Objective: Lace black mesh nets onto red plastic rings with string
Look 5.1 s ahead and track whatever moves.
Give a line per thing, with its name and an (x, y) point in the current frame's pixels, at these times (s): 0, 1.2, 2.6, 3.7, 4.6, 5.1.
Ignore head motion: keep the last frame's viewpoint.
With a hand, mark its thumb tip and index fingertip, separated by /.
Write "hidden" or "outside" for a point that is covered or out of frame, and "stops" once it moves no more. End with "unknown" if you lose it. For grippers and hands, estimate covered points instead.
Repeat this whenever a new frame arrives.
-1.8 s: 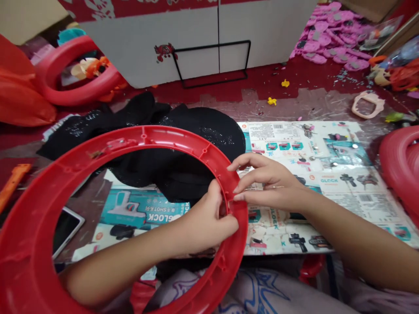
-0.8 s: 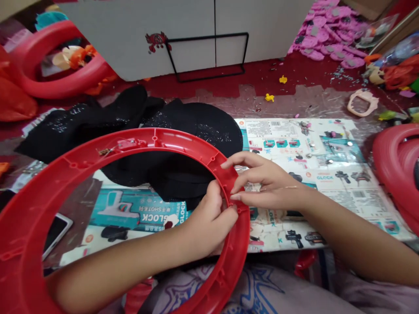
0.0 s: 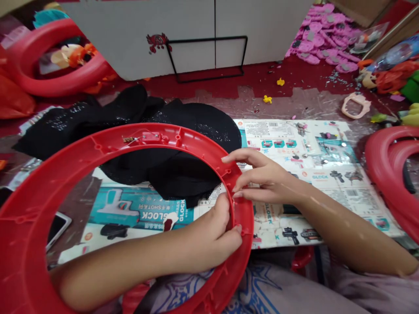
red plastic ring: (124, 235) (116, 233) (122, 239) (121, 241) (125, 236) (132, 235)
thin pale string: (298, 194) hidden (300, 190) (302, 200) (294, 208) (293, 217)
left hand: (241, 224)/(244, 202) (234, 219)/(239, 192) (233, 223)/(238, 193) (232, 218)/(234, 198) (237, 234)/(242, 209) (240, 238)/(244, 206)
right hand: (236, 195)/(236, 195) (232, 196)/(232, 195) (239, 186)/(238, 187) (239, 188)/(241, 191) (236, 195)/(234, 199) (238, 201)/(237, 202)

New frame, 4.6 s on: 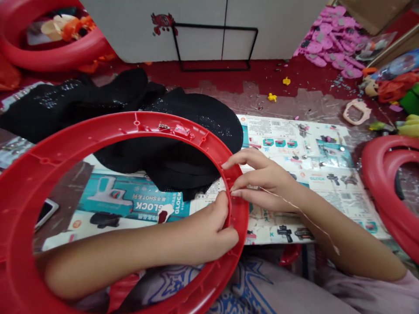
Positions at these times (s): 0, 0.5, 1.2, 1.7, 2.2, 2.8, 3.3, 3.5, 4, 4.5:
red plastic ring: (118, 225) (126, 225) (121, 233) (114, 226) (120, 226) (111, 226) (119, 227) (115, 227) (111, 231) (120, 229)
thin pale string: (295, 207) (293, 216) (264, 199) hidden hidden hidden hidden hidden hidden hidden
left hand: (233, 229)/(239, 205) (236, 233)/(241, 202) (242, 203)/(235, 184) (231, 218)/(238, 187) (243, 230)/(244, 193) (232, 206)/(229, 187) (242, 222)/(241, 198) (240, 197)/(235, 180) (233, 217)/(234, 190) (246, 227)/(241, 202)

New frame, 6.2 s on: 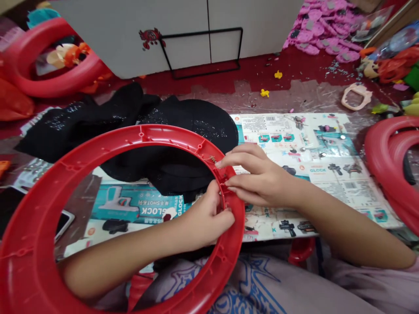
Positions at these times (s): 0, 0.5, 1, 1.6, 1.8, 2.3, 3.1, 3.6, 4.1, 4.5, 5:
red plastic ring: (124, 231) (124, 228) (122, 228) (106, 238) (146, 233) (231, 166) (238, 187) (259, 208) (245, 181) (230, 189) (243, 214)
black mesh net with white logo: hidden hidden hidden hidden hidden (162, 149) (135, 107) (232, 188) (240, 258) (235, 166) (245, 179)
left hand: (237, 212)/(233, 185) (234, 215)/(237, 198) (233, 208)/(233, 186) (227, 194)/(228, 181) (188, 156)/(195, 149) (179, 144)/(175, 138) unknown
right hand: (234, 185)/(232, 191) (232, 186)/(227, 192) (233, 180)/(228, 184) (225, 183)/(214, 179) (245, 143)/(232, 158) (287, 99)/(277, 112) (273, 111)/(264, 111) (287, 160)/(256, 147) unknown

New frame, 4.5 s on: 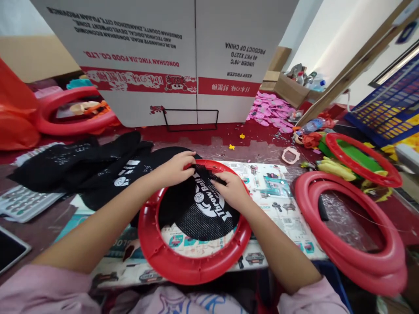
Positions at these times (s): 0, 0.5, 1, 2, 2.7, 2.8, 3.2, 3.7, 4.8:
red plastic ring: (195, 222) (197, 241) (194, 238) (194, 225) (199, 230) (200, 231) (202, 231) (203, 232) (199, 239)
black mesh net with white logo: (202, 202) (204, 212) (198, 236) (194, 222) (197, 224) stops
left hand: (195, 172)/(196, 172) (190, 188)/(188, 194) (185, 200)/(181, 203) (186, 188)/(186, 187) (183, 183)/(181, 188) (184, 184)/(180, 189) (184, 182)/(179, 189) (184, 180)/(179, 187) (187, 182)/(185, 186)
right hand: (211, 182)/(207, 181) (209, 189)/(210, 195) (207, 189)/(198, 184) (200, 190)/(188, 192) (198, 189)/(188, 189) (200, 187)/(189, 185) (196, 187)/(187, 184) (197, 188)/(188, 183) (197, 187)/(193, 186)

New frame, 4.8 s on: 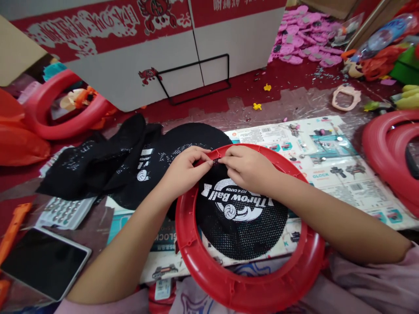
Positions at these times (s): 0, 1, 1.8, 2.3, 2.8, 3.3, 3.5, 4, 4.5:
red plastic ring: (249, 226) (249, 227) (249, 237) (246, 234) stops
left hand: (213, 162)/(212, 167) (208, 168)/(209, 173) (214, 164)/(214, 169) (223, 163)/(219, 171) (223, 163)/(219, 170) (222, 162)/(223, 165) (225, 167)/(229, 168) (227, 170)/(238, 162) (227, 170)/(236, 162)
right hand: (228, 166)/(220, 165) (230, 169)/(221, 168) (239, 173)/(228, 178) (240, 167)/(228, 168) (238, 166)/(230, 167) (244, 170)/(234, 171) (251, 168)/(239, 170) (250, 160)/(241, 162) (248, 161)/(240, 161)

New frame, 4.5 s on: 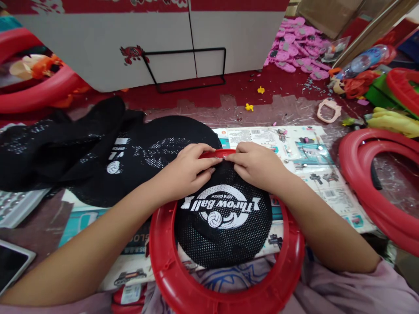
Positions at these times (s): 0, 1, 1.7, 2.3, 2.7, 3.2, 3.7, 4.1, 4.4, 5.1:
red plastic ring: (227, 233) (222, 234) (223, 234) (223, 234) (217, 232) (220, 233) (218, 238) stops
black mesh net with white logo: (223, 214) (219, 215) (220, 214) (220, 215) (214, 214) (217, 210) (212, 210) stops
left hand: (212, 169)/(222, 161) (210, 168)/(216, 155) (211, 171)/(222, 158) (214, 168)/(221, 156) (198, 163)/(207, 151) (209, 168)/(216, 156) (212, 158)/(214, 159) (212, 162)/(207, 167) stops
right hand: (235, 161)/(226, 160) (233, 168)/(226, 167) (236, 162)/(228, 159) (237, 167)/(230, 165) (237, 171)/(232, 172) (235, 160)/(226, 157) (235, 166)/(220, 157) (230, 165)/(218, 165) (229, 166)/(216, 165) (235, 171)/(222, 170)

